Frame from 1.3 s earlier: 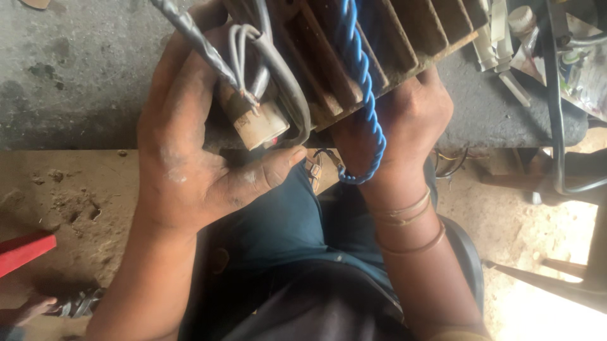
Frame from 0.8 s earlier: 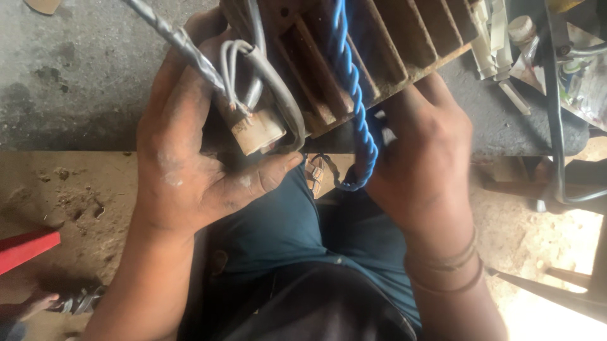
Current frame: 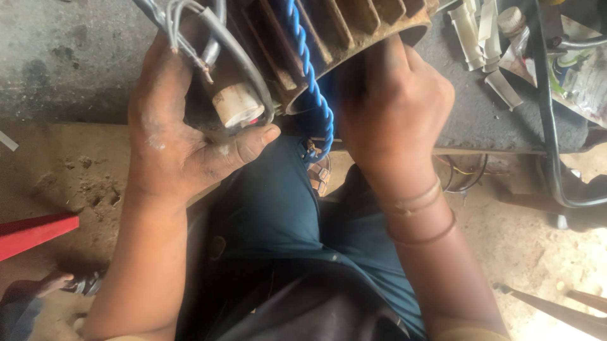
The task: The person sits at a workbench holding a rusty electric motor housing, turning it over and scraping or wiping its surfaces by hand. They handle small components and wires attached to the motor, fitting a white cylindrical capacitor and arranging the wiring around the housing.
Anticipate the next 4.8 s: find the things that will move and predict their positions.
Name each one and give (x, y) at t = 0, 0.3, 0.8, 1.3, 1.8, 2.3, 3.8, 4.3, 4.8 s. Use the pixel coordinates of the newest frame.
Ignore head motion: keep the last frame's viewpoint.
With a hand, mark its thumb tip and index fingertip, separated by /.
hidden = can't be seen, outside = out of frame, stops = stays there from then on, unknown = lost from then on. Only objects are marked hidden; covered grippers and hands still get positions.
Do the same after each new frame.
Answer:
rusty finned motor housing with capacitor and wires: (322, 40) (322, 39) (321, 24) (340, 25) (340, 25) (340, 25) (312, 78) (320, 70) (325, 63)
small white insulation paper strip: hidden (372, 93) (504, 98) (417, 205) (396, 250) hidden hidden hidden hidden
left hand: (273, 134)/(210, 27) (271, 137)/(211, 28) (258, 145)/(191, 39) (406, 235)/(402, 200) (369, 256)/(367, 259) (273, 224)/(275, 213) (293, 124)/(228, 43) (288, 128)/(227, 39) (289, 127)/(229, 27)
right hand: (354, 59)/(367, 57) (364, 80)/(374, 80) (504, 98)/(507, 98) (432, 215)/(448, 200) (389, 264)/(404, 236) (370, 161)/(378, 148) unknown

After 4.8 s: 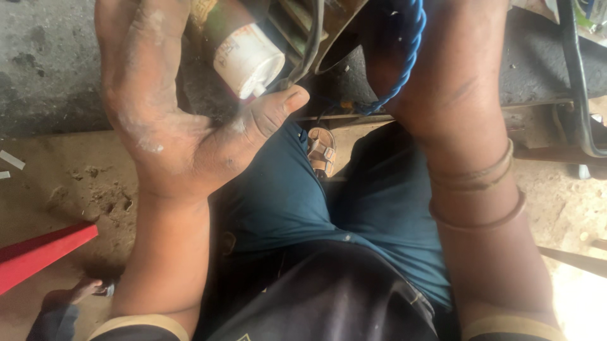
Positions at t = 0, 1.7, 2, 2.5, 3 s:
rusty finned motor housing with capacitor and wires: (318, 24) (332, 19) stops
small white insulation paper strip: hidden hidden (497, 164) (498, 242) (463, 242)
left hand: (287, 103)/outside (208, 135)/(85, 43) (477, 241)/(460, 191) (504, 269)/(499, 250) (458, 254)/(456, 249)
right hand: (398, 32)/(392, 16) outside (497, 194)/(522, 177) (497, 242)/(537, 242) (454, 251)/(468, 219)

